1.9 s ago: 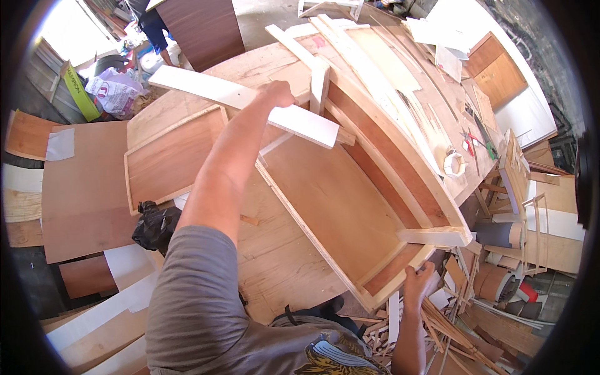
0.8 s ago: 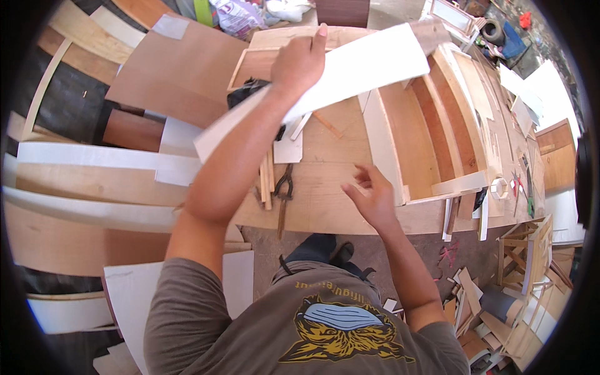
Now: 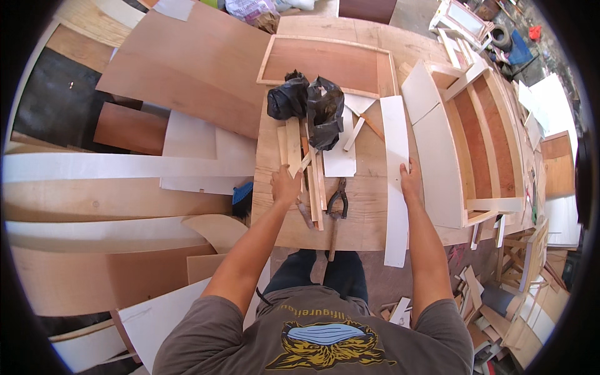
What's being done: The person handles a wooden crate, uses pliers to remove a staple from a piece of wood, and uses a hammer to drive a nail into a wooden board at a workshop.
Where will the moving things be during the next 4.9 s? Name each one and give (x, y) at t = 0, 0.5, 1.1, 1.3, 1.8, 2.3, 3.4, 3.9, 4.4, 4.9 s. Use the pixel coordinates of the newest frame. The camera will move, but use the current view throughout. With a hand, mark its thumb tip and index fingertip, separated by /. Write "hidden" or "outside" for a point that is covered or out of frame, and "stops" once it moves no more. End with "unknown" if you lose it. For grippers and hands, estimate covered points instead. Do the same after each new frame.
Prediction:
open black plastic bag: (324, 112) (324, 112) (332, 113) (336, 114) (338, 119) (338, 119) (338, 119) (342, 123) (327, 114) (327, 119)
bunch of short pointed wood slats: (291, 150) (286, 148) (291, 148) (289, 146) (293, 149) (294, 149) (303, 147) (308, 145) (305, 145) (312, 150)
bunch of long thin wood strips: (315, 183) (315, 183) (319, 177) (321, 176) (320, 170) (320, 170) (319, 173) (314, 180) (309, 187) (323, 190)
black pliers: (338, 199) (338, 199) (338, 199) (338, 199) (338, 199) (338, 201) (375, 185) stops
thin orange strip: (306, 155) (306, 155) (313, 152) (321, 151) hidden hidden hidden hidden (301, 146) (301, 146)
dark pencil: hidden hidden (304, 147) (304, 147) (299, 153) hidden (381, 195) stops
left hand: (301, 171)/(285, 166) (292, 164)/(272, 158) (294, 164)/(285, 159) (292, 164)/(285, 160) (294, 159)/(290, 161) (294, 158)/(291, 160) (307, 158)/(299, 158) (313, 154)/(310, 158) (314, 150)/(311, 154) (323, 148)/(320, 151)
right hand: (403, 162)/(409, 156) (328, 175)/(333, 161) (313, 171)/(318, 160) (319, 167)/(324, 157) (310, 170)/(315, 169) (352, 181)/(354, 181) (313, 178)/(332, 179) (314, 165)/(330, 165) (310, 156)/(323, 158) (322, 155)/(344, 146)

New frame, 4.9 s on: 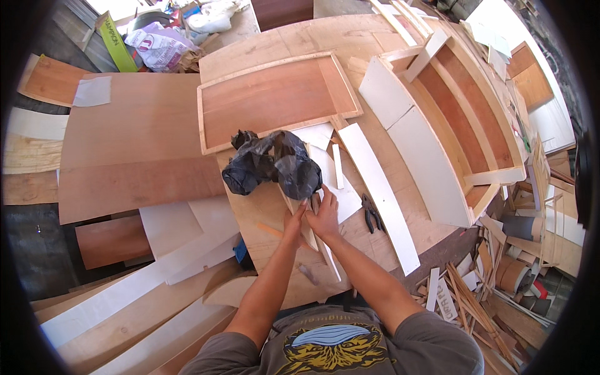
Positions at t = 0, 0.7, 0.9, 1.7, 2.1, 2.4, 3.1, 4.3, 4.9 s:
framed plywood panel: (277, 98) (277, 98) (269, 101) (270, 89) (255, 70) (265, 70) (321, 47) (409, 104) (410, 93)
open black plastic bag: (294, 165) (318, 111) (329, 93) (342, 146) (342, 157) (342, 154) (338, 159) (366, 182) (339, 138)
bunch of long thin wood strips: (322, 239) (315, 213) stops
left hand: (304, 200)/(301, 199) (278, 158)/(281, 160) (269, 132)/(275, 136) (244, 106)/(247, 107) (233, 86)/(241, 85) (244, 85)/(251, 84) (309, 71)/(291, 68) (442, 145)/(416, 130) (313, 177)/(293, 168)
right hand: (306, 207)/(324, 186) (319, 136)/(316, 128) (323, 123)/(323, 114) (336, 171)/(336, 160) (338, 182)/(335, 172) (340, 182)/(337, 172) (329, 186)/(329, 177) (349, 215)/(353, 203) (334, 162)/(334, 152)

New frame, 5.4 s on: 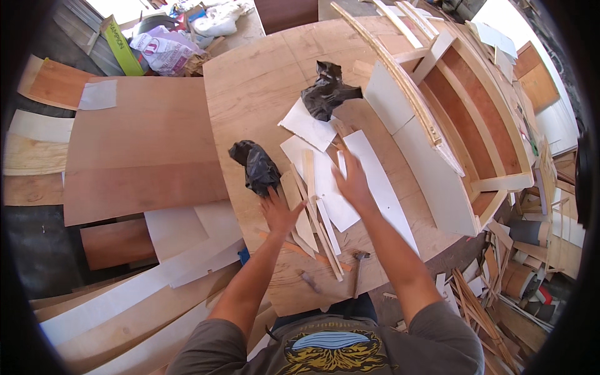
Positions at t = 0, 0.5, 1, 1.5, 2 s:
long white-faced plank: (380, 187) (380, 187) (380, 187) (380, 187) (390, 203)
bunched black plastic bag: (257, 168) (251, 164) (244, 161) stops
bunch of short pointed wood slats: (296, 208) (298, 186) (297, 180) stops
black pliers: (377, 220) (377, 220) (377, 220) (372, 217) (348, 218)
wooden-handled hammer: (358, 272) (341, 248) (325, 227) (333, 225) (333, 225)
thin orange strip: (300, 250) (300, 250) (288, 234) (283, 207) (278, 198)
left hand: (305, 202)/(269, 186) (306, 181)/(282, 160) (293, 227)/(273, 212) (291, 205)/(275, 189) (313, 246)/(315, 231)
right hand: (335, 170)/(343, 152) (344, 252)/(360, 237) (317, 204)/(331, 190) (364, 226)/(381, 215) (370, 225)/(386, 216)

